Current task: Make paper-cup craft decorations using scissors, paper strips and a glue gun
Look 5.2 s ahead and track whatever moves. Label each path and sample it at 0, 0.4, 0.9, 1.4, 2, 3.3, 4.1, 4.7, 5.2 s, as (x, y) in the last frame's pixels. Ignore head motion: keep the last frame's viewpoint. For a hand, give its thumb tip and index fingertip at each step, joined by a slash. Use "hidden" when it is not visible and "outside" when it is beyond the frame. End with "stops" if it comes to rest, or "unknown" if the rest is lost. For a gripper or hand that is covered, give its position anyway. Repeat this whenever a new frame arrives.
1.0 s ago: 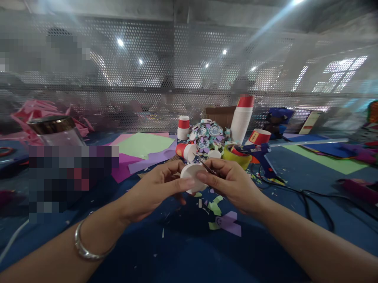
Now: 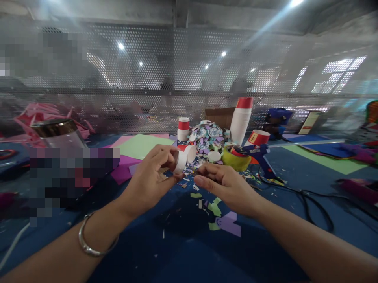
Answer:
white paper cup base: (180, 163) (180, 164) (180, 164) (180, 164) (179, 163) (183, 168) (184, 187) (190, 195) (184, 175)
small dark scissors: (197, 171) (196, 173) (196, 175) (196, 177) (193, 178) (197, 176) (207, 173) (209, 173) (201, 167)
left hand: (183, 172)/(173, 174) (184, 175)/(175, 176) (186, 176)/(176, 176) (181, 176)/(175, 178) (175, 169)/(179, 175) (177, 177)/(184, 172) (189, 181)/(188, 188) (201, 190)/(199, 195) (195, 176)/(191, 177)
right hand: (193, 178)/(202, 186) (192, 179)/(203, 190) (192, 179)/(204, 191) (193, 180)/(205, 192) (193, 183)/(204, 193) (196, 176)/(210, 190) (192, 183)/(202, 182) (197, 187)/(205, 188) (199, 177)/(203, 181)

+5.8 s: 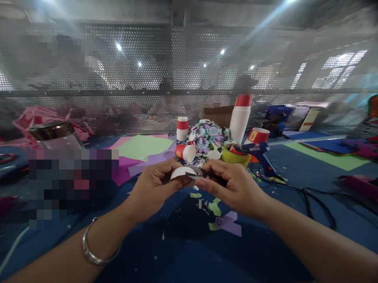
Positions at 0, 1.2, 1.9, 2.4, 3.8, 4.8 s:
white paper cup base: (184, 175) (186, 182) (186, 184) (185, 179) (187, 179) (188, 173)
small dark scissors: (202, 175) (204, 181) (202, 179) (205, 160) hidden hidden
left hand: (193, 179)/(191, 179) (193, 187)/(195, 186) (195, 187)/(190, 189) (194, 180)/(191, 177) (190, 176)/(191, 168) (185, 173)/(189, 163)
right hand: (194, 183)/(204, 185) (196, 189)/(207, 190) (196, 184)/(211, 192) (204, 160)/(214, 174) (192, 176)/(200, 183) (196, 168)/(203, 179)

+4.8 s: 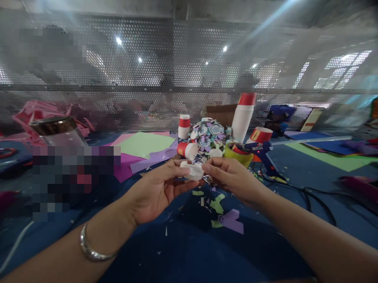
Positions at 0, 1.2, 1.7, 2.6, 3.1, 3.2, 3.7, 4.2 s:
white paper cup base: (192, 171) (179, 165) (179, 190) (188, 188) (186, 189) (186, 191) (196, 193) (195, 194)
small dark scissors: hidden (200, 179) (200, 177) (199, 167) stops
left hand: (189, 170)/(193, 161) (189, 177)/(173, 164) (191, 205)/(179, 199) (202, 205)/(193, 181) (199, 206)/(187, 184) (199, 209)/(188, 187) (190, 190)/(199, 190) (184, 181)/(196, 181)
right hand: (200, 165)/(207, 177) (204, 183)/(205, 180) (207, 175)/(207, 176) (197, 181)/(200, 188) (197, 187)/(197, 191) (198, 189)/(197, 192) (205, 195)/(204, 194) (205, 196)/(203, 193)

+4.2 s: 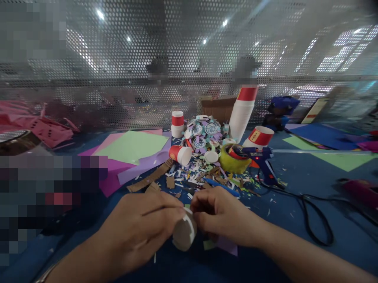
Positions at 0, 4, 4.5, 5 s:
white paper cup base: (184, 230) (186, 243) stops
small dark scissors: (190, 186) (198, 191) (200, 191) hidden
small brown cardboard piece: (170, 182) hidden (177, 180) (188, 186)
right hand: (197, 225)/(195, 222) (197, 197)/(197, 204) (197, 192)/(200, 199) (195, 194)/(198, 202)

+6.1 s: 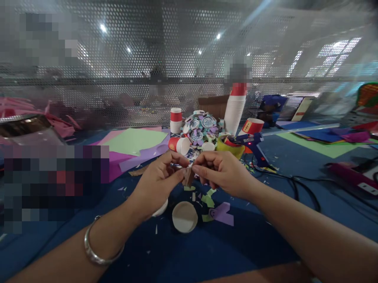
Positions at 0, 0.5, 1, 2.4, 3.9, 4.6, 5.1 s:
small brown cardboard piece: (188, 175) (187, 173) (187, 184) (189, 171) (181, 168) (186, 175) (186, 184)
left hand: (189, 170)/(191, 169) (191, 176)/(189, 185) (189, 187)/(188, 195) (189, 171)/(191, 176) (191, 172)/(187, 171) (187, 178)/(184, 184) (188, 193)/(183, 198)
right hand: (192, 169)/(195, 175) (193, 175)/(195, 178) (195, 187)/(196, 191) (191, 172)/(194, 176) (196, 160)/(197, 163) (192, 180)/(193, 184) (199, 177)/(204, 183)

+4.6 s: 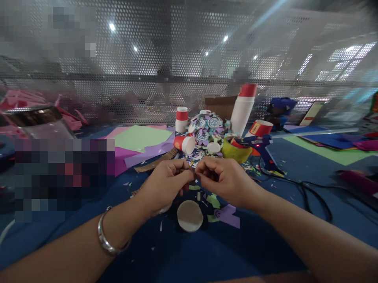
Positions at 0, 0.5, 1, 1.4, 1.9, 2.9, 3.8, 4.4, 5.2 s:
small brown cardboard piece: (194, 172) (194, 181) (188, 166) (190, 167) (187, 162) (187, 165) (191, 165) (196, 167) (198, 168)
blue glue gun: (260, 146) (260, 146) (260, 146) (260, 146) (260, 146) (260, 149) (266, 147) (254, 167) (247, 174)
left hand: (195, 176)/(191, 181) (196, 190)/(191, 195) (197, 169)/(192, 167) (197, 172)/(194, 177) (191, 163)/(185, 178) (194, 167)/(190, 174) (196, 172)/(192, 157) (201, 173)/(197, 160) (202, 176)/(199, 162)
right hand: (199, 178)/(201, 181) (206, 175)/(212, 181) (208, 162)/(212, 168) (203, 161)/(203, 166) (211, 157)/(214, 163) (263, 158)/(271, 159) (254, 155)/(264, 169) (244, 179)/(254, 192) (244, 181)/(253, 198)

